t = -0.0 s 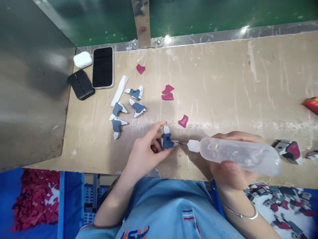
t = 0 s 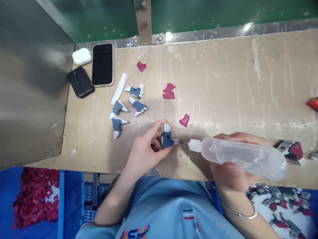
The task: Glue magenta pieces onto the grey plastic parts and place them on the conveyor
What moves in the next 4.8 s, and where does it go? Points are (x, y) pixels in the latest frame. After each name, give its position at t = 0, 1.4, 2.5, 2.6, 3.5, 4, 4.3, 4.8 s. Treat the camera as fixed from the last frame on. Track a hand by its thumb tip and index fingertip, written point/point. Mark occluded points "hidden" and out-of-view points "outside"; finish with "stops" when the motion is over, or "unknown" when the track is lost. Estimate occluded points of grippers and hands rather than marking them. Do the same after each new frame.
clear glue bottle: (241, 156) hidden (250, 165) (246, 163) (267, 121) stops
small magenta piece: (184, 120) (184, 120) (184, 120) (184, 120) (191, 119) (194, 118) (200, 124) (172, 144)

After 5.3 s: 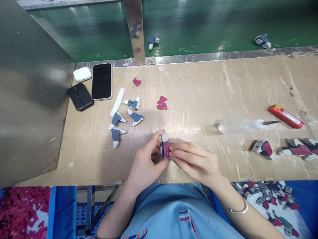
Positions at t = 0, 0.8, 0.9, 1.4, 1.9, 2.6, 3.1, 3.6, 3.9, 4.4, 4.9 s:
clear glue bottle: (241, 125) (241, 125) (241, 125) (241, 125) (241, 125) (241, 125) (241, 125) (241, 125) (241, 125) (233, 148) (214, 155)
grey and white plastic part: (164, 147) (166, 148) (166, 148) (170, 148) (179, 150) (223, 159) (256, 149) (252, 151) stops
grey and white plastic part: (262, 41) (262, 41) (262, 41) (262, 41) (262, 41) (262, 41) (231, 28) hidden hidden (175, 155) (167, 151)
small magenta piece: (166, 149) (165, 149) (165, 149) (168, 149) (179, 155) (228, 159) (268, 149) (263, 151) (260, 151) (257, 152) (253, 152)
left hand: (166, 158)/(165, 131) (174, 153)/(164, 131) (175, 154)/(165, 132) (173, 153)/(167, 141) (178, 154)/(179, 148) (173, 79)/(173, 72) (203, 42)/(192, 46) (187, 64)/(165, 75) (172, 170)/(158, 139) (175, 159)/(166, 136) (174, 159)/(167, 136)
right hand: (175, 156)/(164, 155) (172, 157)/(173, 154) (172, 156)/(172, 155) (173, 157)/(176, 143) (176, 155)/(178, 149) (232, 155)/(214, 151) (260, 159)/(268, 148) (248, 164)/(243, 154) (280, 144)/(213, 136) (239, 149)/(214, 138) (199, 158)/(201, 146)

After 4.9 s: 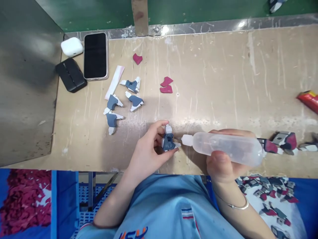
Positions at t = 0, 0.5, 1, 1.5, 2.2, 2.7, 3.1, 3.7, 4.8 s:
clear glue bottle: (226, 147) (231, 155) (239, 162) (251, 157) (237, 154) (256, 109) stops
grey and white plastic part: (169, 140) (170, 141) (170, 141) (171, 141) (170, 141) (168, 147) (162, 148) (162, 142) (161, 137)
small magenta piece: (166, 90) (166, 90) (166, 90) (166, 90) (166, 90) (166, 90) (162, 98) (162, 101) (164, 139)
left hand: (176, 149)/(169, 124) (176, 150)/(172, 124) (173, 150)/(173, 124) (174, 150)/(172, 125) (174, 150)/(171, 125) (173, 153)/(168, 129) (168, 151)/(162, 129) (170, 147)/(160, 125) (166, 151)/(159, 124)
right hand: (207, 150)/(210, 136) (208, 157)/(213, 139) (219, 159)/(215, 146) (223, 161)/(223, 137) (221, 153)/(221, 141) (261, 116)/(200, 109) (169, 101)/(162, 98) (168, 108)/(164, 110) (169, 154)/(162, 145)

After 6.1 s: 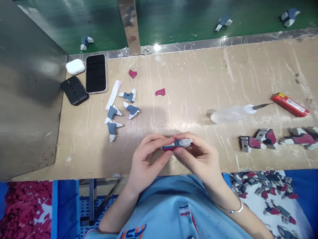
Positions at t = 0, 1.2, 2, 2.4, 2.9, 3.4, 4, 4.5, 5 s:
grey and white plastic part: (176, 144) (183, 154) (185, 160) (181, 154) (100, 155) (76, 165) (81, 175) (127, 167) (171, 154)
grey and white plastic part: (224, 23) (224, 23) (224, 23) (224, 23) (224, 23) (156, 23) (161, 55) (140, 107) (140, 107)
grey and white plastic part: (290, 17) (290, 17) (290, 17) (290, 17) (290, 17) (290, 17) (161, 19) (151, 119) (162, 115)
small magenta piece: (169, 149) (179, 152) (181, 159) (144, 154) (101, 149) (95, 156) (87, 165) (134, 159) (169, 156)
left hand: (172, 152)/(173, 139) (176, 160)/(174, 158) (175, 159)/(176, 163) (172, 152)/(175, 147) (114, 148)/(112, 149) (95, 157)/(96, 156) (107, 160)/(104, 160) (137, 153)/(135, 160) (155, 154)/(164, 135)
right hand: (173, 148)/(174, 137) (184, 165)/(176, 151) (181, 181)/(176, 153) (178, 175)/(174, 153) (151, 39)/(150, 29) (161, 35)/(168, 25) (167, 31)/(166, 27) (161, 129)/(148, 119) (178, 151)/(178, 149)

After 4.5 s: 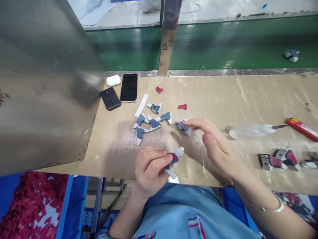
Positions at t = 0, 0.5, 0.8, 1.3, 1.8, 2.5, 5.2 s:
clear glue bottle: (251, 131) (251, 131) (251, 131) (251, 131) (256, 130) (243, 155) (263, 143)
grey and white plastic part: (173, 161) (202, 157) (208, 157) (308, 170) (317, 167) stops
grey and white plastic part: (183, 126) (187, 125) (187, 125) (184, 123) (193, 139) (186, 150) (186, 151)
small magenta piece: (173, 157) (191, 161) (199, 162) (254, 164) outside stops
left hand: (168, 155)/(171, 159) (187, 157)/(193, 142) (204, 157)/(204, 149) (182, 130)/(187, 125) (197, 143)/(185, 121) (191, 159)/(184, 134) (191, 159)/(186, 136)
right hand: (197, 135)/(178, 126) (208, 157)/(207, 156) (209, 166)/(205, 158) (278, 154)/(288, 159) (283, 129)/(239, 126) (225, 156)/(221, 144) (261, 142)/(232, 140)

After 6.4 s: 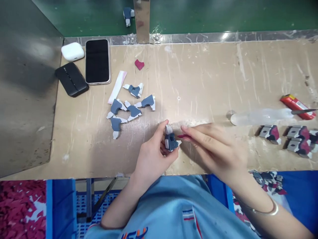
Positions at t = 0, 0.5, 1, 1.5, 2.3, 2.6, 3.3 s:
grey and white plastic part: (171, 140) (169, 140) (169, 141) (170, 141) (171, 141) (172, 141) (180, 143)
small magenta piece: (184, 136) (173, 139) (172, 143) (172, 142) (172, 143) (170, 143) (176, 144)
left hand: (176, 149)/(169, 122) (174, 149)/(168, 123) (173, 151)/(171, 125) (172, 153)/(172, 125) (179, 153)/(171, 121) (180, 146)/(167, 118) (186, 148)/(178, 135)
right hand: (187, 136)/(176, 131) (179, 148)/(173, 148) (179, 149)/(171, 147) (186, 156)/(168, 152) (183, 153)/(172, 151) (178, 150)/(184, 140) (178, 155)/(191, 141)

